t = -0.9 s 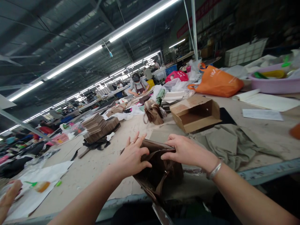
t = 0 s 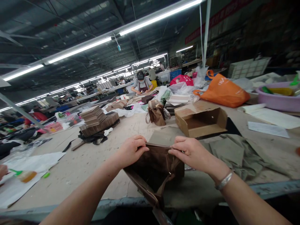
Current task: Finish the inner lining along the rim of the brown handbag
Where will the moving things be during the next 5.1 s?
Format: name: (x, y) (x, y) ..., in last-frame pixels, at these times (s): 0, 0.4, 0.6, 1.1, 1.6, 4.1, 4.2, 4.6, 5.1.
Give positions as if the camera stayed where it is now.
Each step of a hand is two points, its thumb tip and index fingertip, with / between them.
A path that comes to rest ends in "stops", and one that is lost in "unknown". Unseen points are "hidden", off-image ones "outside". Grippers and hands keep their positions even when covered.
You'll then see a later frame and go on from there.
olive-green cloth: (232, 155) (232, 155) (232, 155) (232, 155) (232, 155) hidden (232, 168) stops
left hand: (149, 148)/(146, 152) (149, 146)/(146, 150) (148, 146)/(145, 150) (149, 146)/(146, 149) (150, 145)/(147, 148) stops
right hand: (171, 151)/(176, 156) (170, 151)/(174, 154) (165, 156)/(167, 152) (166, 151)/(170, 154) (166, 150)/(170, 155) unknown

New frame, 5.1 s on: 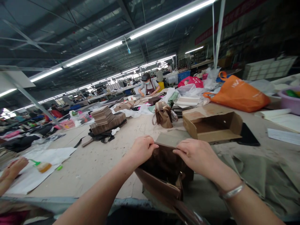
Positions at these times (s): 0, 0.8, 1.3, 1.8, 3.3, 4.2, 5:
brown leather handbag: (163, 175) (158, 176) (158, 177) (156, 176) (173, 181) (175, 180) (181, 187)
left hand: (157, 146)/(153, 150) (152, 147)/(150, 150) (151, 144)/(149, 148) (152, 147)/(148, 149) (158, 145)/(155, 150) (158, 159)/(152, 139) (162, 156)/(161, 154)
right hand: (176, 149)/(182, 155) (163, 148)/(166, 151) (161, 148)/(165, 153) (158, 147)/(161, 151) (175, 147)/(178, 153) (167, 145)/(169, 148) (174, 148)/(174, 152)

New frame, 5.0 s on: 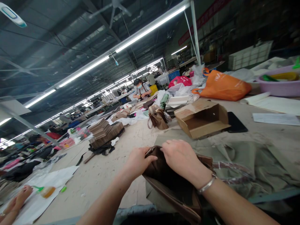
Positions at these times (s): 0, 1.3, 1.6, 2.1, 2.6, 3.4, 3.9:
left hand: (156, 158)/(155, 156) (152, 158)/(149, 163) (151, 158)/(148, 164) (151, 156)/(146, 164) (147, 164)/(144, 170) (147, 157)/(145, 165) (146, 159)/(147, 163)
right hand: (164, 148)/(166, 153) (159, 148)/(160, 152) (159, 148)/(160, 152) (155, 152)/(154, 151) (154, 151)/(155, 155) (153, 153)/(151, 153) (151, 154)/(152, 158)

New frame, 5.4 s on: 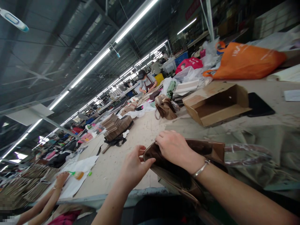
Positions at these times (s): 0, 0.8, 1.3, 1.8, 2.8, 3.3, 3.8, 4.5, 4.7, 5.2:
left hand: (153, 158)/(148, 152) (147, 150)/(149, 149) (148, 149)/(150, 148) (149, 149)/(151, 152) (148, 149)/(149, 150) (150, 150)/(148, 144) (150, 148)/(150, 153) (154, 144)/(154, 150) (154, 144)/(153, 150) (157, 143)/(159, 148)

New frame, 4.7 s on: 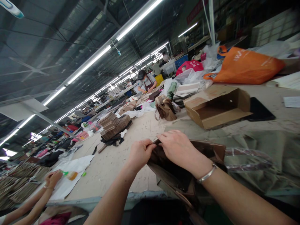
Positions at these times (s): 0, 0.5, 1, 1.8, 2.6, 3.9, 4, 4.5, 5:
brown leather handbag: (184, 172) (184, 169) (184, 174) hidden (158, 158) (161, 165) (158, 165) (157, 169) (159, 167)
left hand: (154, 146)/(153, 152) (158, 144)/(160, 150) (153, 148)/(158, 151) unknown
right hand: (163, 142)/(160, 142) (161, 141)/(162, 143) (158, 144)/(159, 146) (201, 108)/(202, 98) (180, 156)/(166, 126) (167, 180)/(151, 164) (155, 159)/(145, 150) (154, 146)/(156, 146) (152, 142)/(158, 142)

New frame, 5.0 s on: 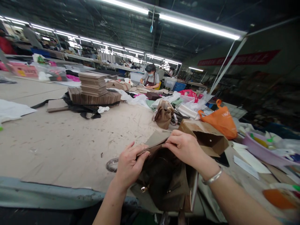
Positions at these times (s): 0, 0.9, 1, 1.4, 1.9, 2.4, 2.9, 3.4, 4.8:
brown leather handbag: (165, 177) (161, 178) (161, 178) (162, 192) (165, 193) (169, 192) (171, 189) (173, 190) (175, 189)
left hand: (148, 152)/(151, 149) (146, 153)/(148, 150) (146, 153)/(149, 151) (141, 160)/(144, 158) (146, 156)/(147, 156) (160, 153)/(156, 159) (163, 157)/(160, 160) (175, 153)/(172, 153) (173, 150)/(166, 155)
right hand: (165, 144)/(168, 147) (161, 145)/(163, 140) (162, 147)/(164, 145) (162, 156)/(164, 152) (163, 156)/(164, 152) (175, 166)/(170, 143) (182, 156)/(179, 146) (184, 156)/(182, 149) (188, 155)/(186, 152)

